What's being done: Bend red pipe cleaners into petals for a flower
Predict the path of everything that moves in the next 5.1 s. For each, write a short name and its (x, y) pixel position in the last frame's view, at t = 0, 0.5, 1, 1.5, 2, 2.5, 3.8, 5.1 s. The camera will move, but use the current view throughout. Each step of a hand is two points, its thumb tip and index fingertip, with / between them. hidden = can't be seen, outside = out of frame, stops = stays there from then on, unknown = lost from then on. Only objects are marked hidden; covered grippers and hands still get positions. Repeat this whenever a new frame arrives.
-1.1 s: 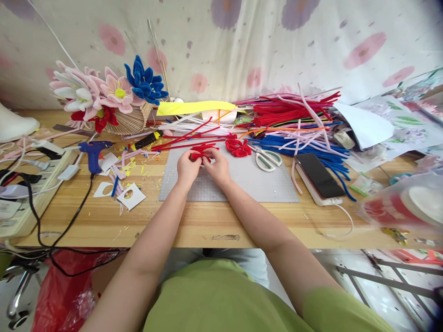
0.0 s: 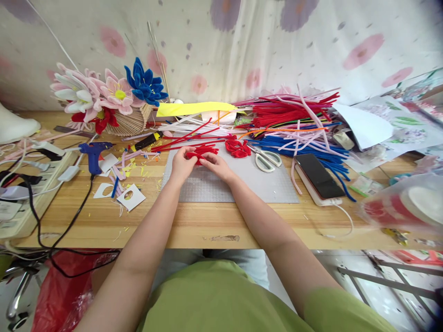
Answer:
left hand: (196, 158)/(195, 150) (203, 154)/(197, 154) (208, 153)/(201, 159) (203, 154)/(195, 157) (204, 158)/(202, 161) (204, 157)/(203, 161) (201, 152)/(200, 158) (180, 145)/(188, 150)
right hand: (199, 161)/(198, 161) (198, 166)/(196, 170) (198, 161)/(199, 167) (201, 168)/(198, 171) (197, 172)/(197, 174) (197, 169)/(200, 173) (194, 167)/(198, 171) (194, 170)/(191, 171)

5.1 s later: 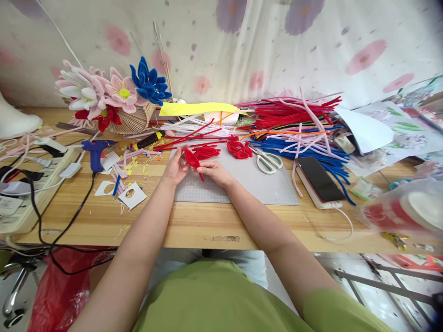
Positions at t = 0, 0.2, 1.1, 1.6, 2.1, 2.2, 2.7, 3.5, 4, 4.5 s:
red pipe cleaner petal: (192, 160) (193, 161) (194, 163) (194, 165) (196, 165) (196, 164) (219, 156) (224, 157) (220, 161) (225, 162)
left hand: (183, 145)/(191, 150) (187, 147)/(190, 152) (193, 151)/(192, 152) (198, 159)/(195, 158) (202, 161)/(200, 159) (201, 159)/(199, 159) (198, 160)/(196, 165) (187, 158)/(194, 147) (197, 167)/(197, 161) (175, 149)/(178, 147)
right hand: (196, 170)/(194, 171) (196, 170)/(194, 172) (195, 174)/(197, 175) (195, 174)/(196, 175) (198, 174)/(198, 173) (198, 174)/(198, 172) (224, 165)/(223, 164) (234, 161)/(233, 156) (233, 163)/(232, 152) (243, 161)/(248, 149)

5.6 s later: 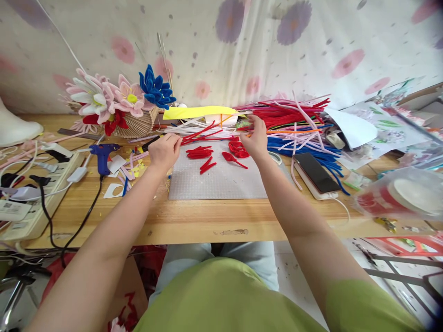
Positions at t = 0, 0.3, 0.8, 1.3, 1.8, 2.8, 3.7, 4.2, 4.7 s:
long red pipe cleaner: (206, 139) (210, 138) (206, 140) (214, 151) (214, 152) (216, 144) (206, 136) (212, 142) (208, 155)
left hand: (183, 140)/(182, 140) (192, 145)/(193, 142) (206, 158)/(209, 161) (217, 171)/(216, 175) (219, 178)/(216, 175) (213, 166)/(210, 164) (211, 158)/(210, 156) (216, 160)/(214, 160) (209, 171)/(210, 170)
right hand: (237, 132)/(238, 120) (228, 129)/(225, 128) (209, 141)/(199, 144) (208, 158)/(207, 156) (208, 163)/(207, 159) (209, 152)/(208, 149) (210, 141)/(203, 147) (204, 148)/(210, 151) (207, 141)/(209, 142)

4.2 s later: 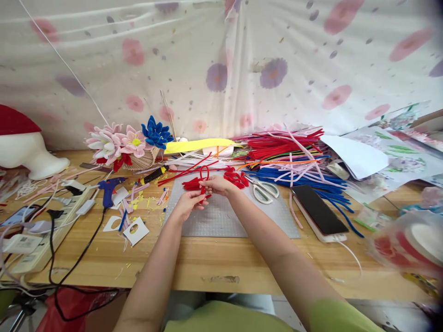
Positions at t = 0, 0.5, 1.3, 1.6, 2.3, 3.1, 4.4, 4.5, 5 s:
long red pipe cleaner: (204, 178) (201, 190) (197, 200) (199, 200) (197, 202) (185, 200) (194, 209) stops
left hand: (207, 196)/(206, 196) (202, 206)/(203, 206) (196, 217)/(196, 216) (197, 219)/(197, 219) (197, 223)/(196, 221) (184, 199)/(184, 196) (194, 203)/(195, 196) stops
right hand: (197, 184)/(202, 187) (201, 176)/(202, 177) (198, 179)/(203, 182) (200, 180)/(205, 184) (200, 177)/(203, 182) (208, 198)/(203, 196) (204, 199)/(200, 189) (203, 200)/(199, 187) (197, 205)/(198, 191)

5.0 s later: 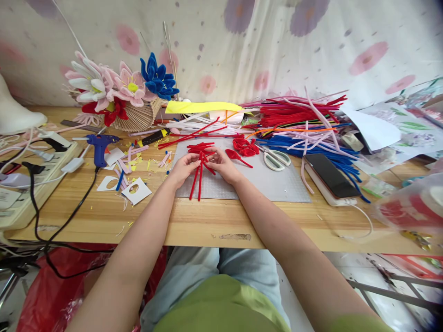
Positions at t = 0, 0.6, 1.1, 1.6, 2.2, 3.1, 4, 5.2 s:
long red pipe cleaner: (199, 172) (196, 171) (200, 172) (207, 162) (204, 162) (206, 158) (203, 160) (212, 160)
short red pipe cleaner piece: (207, 164) (208, 165) (208, 164) (209, 164) (209, 157) (212, 156) (211, 157) (219, 156)
left hand: (203, 162)/(202, 157) (204, 159)/(204, 155) (206, 161)/(208, 157) (207, 163)/(210, 167) (205, 166)/(209, 156) (200, 162)/(200, 158) (199, 162)/(201, 163) (206, 165)/(207, 170)
right hand: (206, 164)/(206, 151) (208, 167)/(206, 152) (206, 162)/(209, 152) (208, 157)/(210, 153) (210, 153)/(216, 151) (217, 151)/(220, 152) (215, 148)/(216, 159) (222, 150)/(221, 159)

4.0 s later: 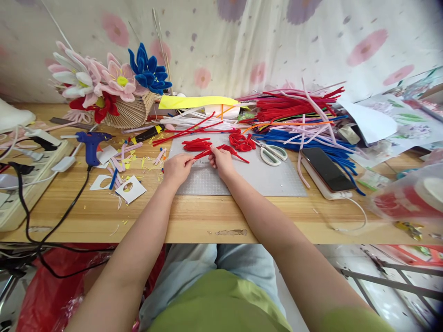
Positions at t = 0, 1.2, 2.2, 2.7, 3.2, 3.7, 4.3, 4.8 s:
long red pipe cleaner: (198, 157) (207, 156) (199, 159) (197, 160) (199, 161) (204, 161) stops
short red pipe cleaner piece: (202, 156) (202, 156) (201, 156) (198, 148) (208, 157) (213, 159) stops
left hand: (194, 159)/(197, 160) (201, 162)/(202, 167) (201, 155)/(203, 157) (198, 153)/(199, 155) (200, 164)/(203, 159) (200, 164)/(202, 168) (202, 166)/(203, 161) (202, 165)/(203, 161)
right hand: (210, 144)/(211, 155) (218, 146)/(216, 155) (200, 150)/(204, 160) (201, 151)/(202, 157) (211, 143)/(212, 151) stops

